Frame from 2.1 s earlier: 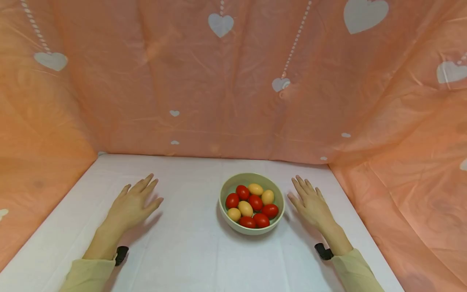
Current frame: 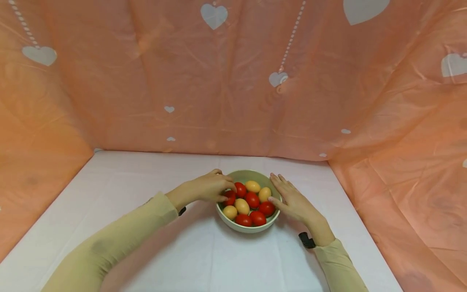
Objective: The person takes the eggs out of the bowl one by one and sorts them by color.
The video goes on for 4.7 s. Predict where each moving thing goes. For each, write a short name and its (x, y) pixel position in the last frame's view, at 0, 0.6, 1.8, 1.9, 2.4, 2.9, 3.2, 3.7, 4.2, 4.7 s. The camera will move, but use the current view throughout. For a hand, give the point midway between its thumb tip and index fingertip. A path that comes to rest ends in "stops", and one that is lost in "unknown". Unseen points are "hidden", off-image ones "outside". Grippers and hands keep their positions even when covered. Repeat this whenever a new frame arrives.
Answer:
red egg: (229, 198) (230, 198) (231, 191) (231, 189) (211, 182) (178, 183) (155, 185) (127, 188) (119, 188) (120, 189)
left hand: (228, 197) (229, 201) (230, 192) (228, 190) (209, 184) (176, 185) (155, 187) (128, 189) (118, 188) (121, 187)

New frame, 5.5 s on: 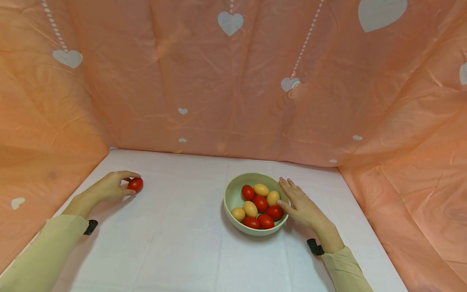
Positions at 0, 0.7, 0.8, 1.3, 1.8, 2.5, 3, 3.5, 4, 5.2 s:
red egg: (248, 192) (248, 192) (248, 192) (248, 192) (248, 192) (248, 192) (248, 192) (250, 193) (249, 192) (243, 181)
left hand: (135, 186) (135, 185) (135, 184) (151, 172) (189, 166) (240, 184) (248, 192) (249, 194) (250, 194) (243, 182)

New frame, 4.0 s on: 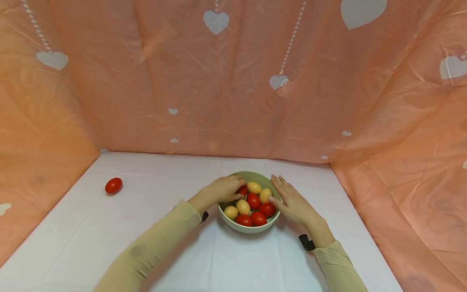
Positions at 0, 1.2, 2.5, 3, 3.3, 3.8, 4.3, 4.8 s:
red egg: (242, 191) (235, 180) (177, 183) (152, 185) (141, 186) (129, 187) (126, 186) (125, 186)
left hand: (242, 192) (234, 180) (177, 185) (152, 187) (140, 188) (130, 188) (124, 187) (123, 187)

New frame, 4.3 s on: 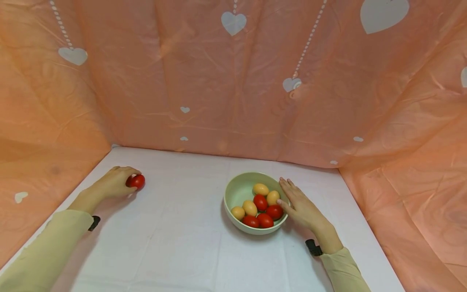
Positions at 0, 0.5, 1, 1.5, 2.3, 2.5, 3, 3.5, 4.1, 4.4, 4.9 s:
left hand: (135, 182) (134, 182) (145, 180) (171, 176) (220, 175) (232, 178) (255, 189) (261, 200) stops

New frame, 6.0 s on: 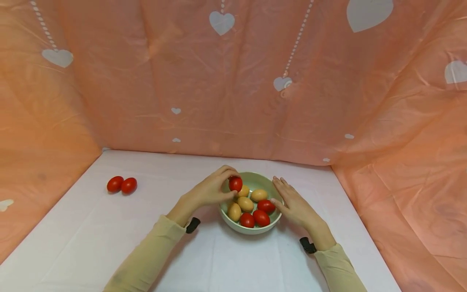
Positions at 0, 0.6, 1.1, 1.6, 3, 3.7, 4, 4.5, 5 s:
red egg: (236, 184) (213, 178) (190, 179) (168, 182) (142, 187) stops
left hand: (235, 187) (212, 180) (189, 180) (168, 183) (140, 188) (139, 187) (143, 186) (167, 180) (201, 178)

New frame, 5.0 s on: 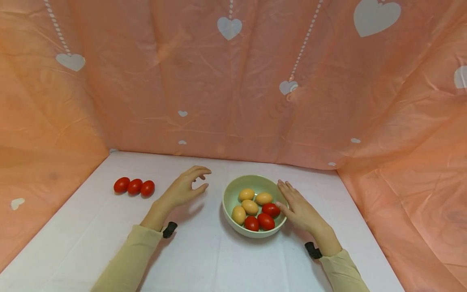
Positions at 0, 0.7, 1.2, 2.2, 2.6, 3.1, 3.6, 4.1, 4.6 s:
red egg: (252, 224) (252, 224) (252, 224) (253, 219) (252, 217) (252, 216) (252, 209) (248, 198) (234, 189)
left hand: (207, 180) (248, 201) (253, 218) (253, 223) (251, 220) (251, 218) (252, 211) (247, 200) (233, 191)

